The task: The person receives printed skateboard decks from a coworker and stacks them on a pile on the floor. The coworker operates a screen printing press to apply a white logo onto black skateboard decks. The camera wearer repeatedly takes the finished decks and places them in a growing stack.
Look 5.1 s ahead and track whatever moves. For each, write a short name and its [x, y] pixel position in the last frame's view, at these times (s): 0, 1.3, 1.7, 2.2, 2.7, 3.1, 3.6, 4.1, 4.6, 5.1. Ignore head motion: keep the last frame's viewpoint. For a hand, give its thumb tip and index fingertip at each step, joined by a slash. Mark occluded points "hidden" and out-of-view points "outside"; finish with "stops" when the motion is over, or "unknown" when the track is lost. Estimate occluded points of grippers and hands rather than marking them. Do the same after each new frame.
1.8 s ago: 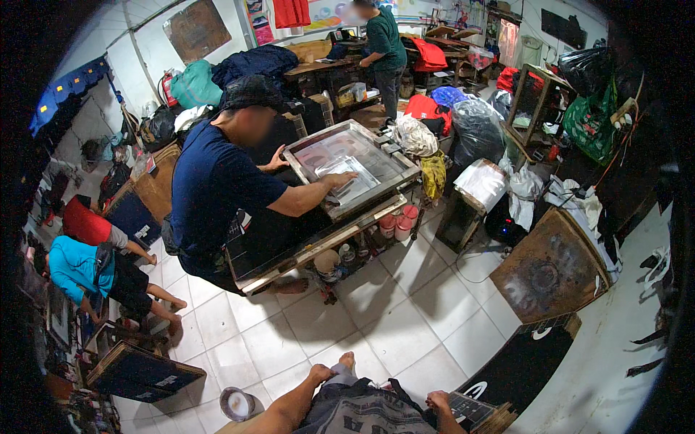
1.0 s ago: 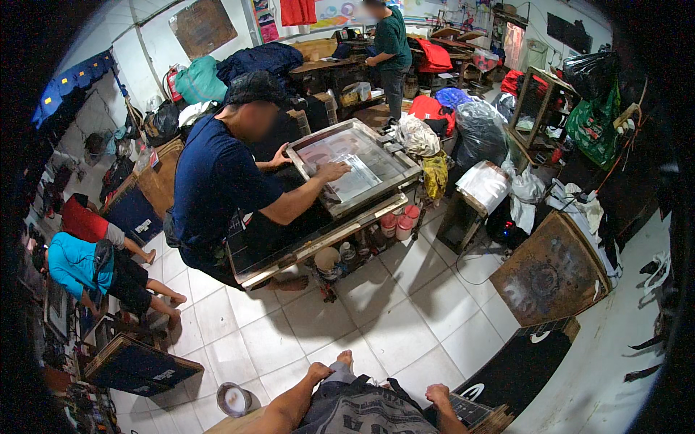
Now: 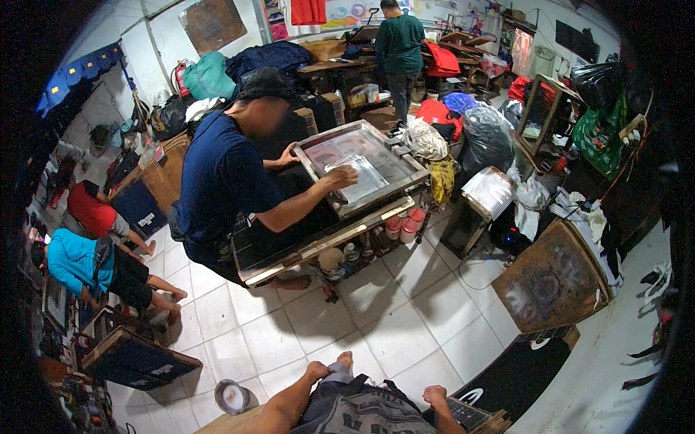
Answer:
black board with white logo: [317, 220] [317, 220] [317, 220] [317, 220] [315, 210] [322, 218] [417, 295] [498, 300] [505, 324] [448, 343]
left hand: [332, 372]/[330, 373] [331, 373]/[326, 375] [329, 375]/[324, 377] [264, 313]/[263, 314] [236, 269]/[236, 273] [239, 276]/[239, 279] [333, 242]/[329, 226] [486, 151]/[457, 158] [539, 244]/[515, 232] [489, 375]/[494, 355]
right hand: [426, 390]/[425, 390] [428, 389]/[425, 391] [423, 392]/[423, 392] [384, 357]/[383, 356] [315, 243]/[314, 243] [334, 247]/[337, 246] [407, 402]/[416, 395] outside [389, 426]/[389, 421] [479, 384]/[486, 383]

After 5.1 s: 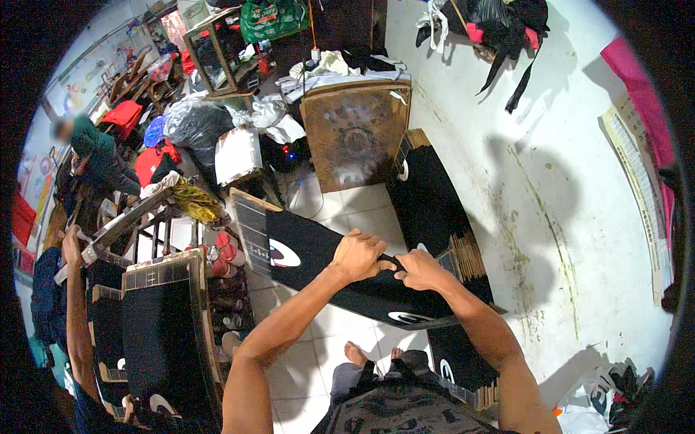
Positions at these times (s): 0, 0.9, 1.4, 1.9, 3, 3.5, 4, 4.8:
black board with white logo: [347, 280] [422, 232] [419, 218] [420, 218] [414, 213] stops
left hand: [395, 268]/[376, 254] [403, 266]/[396, 261] [384, 282]/[375, 283] [383, 288]/[374, 289] [350, 307]/[347, 308] [319, 369]/[320, 371] [345, 371]/[345, 373] [364, 414]/[363, 414]
right hand: [401, 276]/[404, 267] [432, 224]/[436, 221] [424, 201]/[428, 199] [425, 203]/[428, 202] [424, 297]/[430, 294] [427, 333]/[433, 329] [426, 329]/[429, 325] [423, 331]/[426, 332]

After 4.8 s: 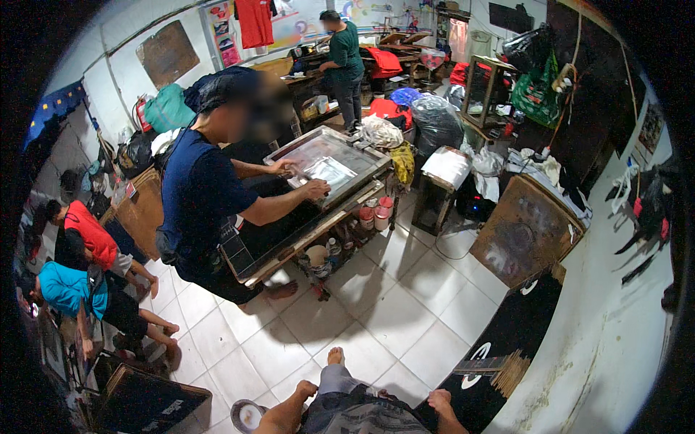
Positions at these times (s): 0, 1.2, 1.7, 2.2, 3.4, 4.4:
black board with white logo: [285, 222] [285, 222] [285, 222] [285, 222] [369, 239] [468, 310]
left hand: [318, 392]/[316, 392] [325, 363]/[318, 365] [321, 359]/[319, 359] [264, 301]/[264, 302] [282, 224]/[276, 216] [475, 221]/[453, 208]
right hand: [429, 393]/[429, 396] [411, 391]/[413, 393] [411, 377]/[412, 378] [389, 354]/[391, 358] [399, 308]/[403, 298] [360, 403]/[364, 398]

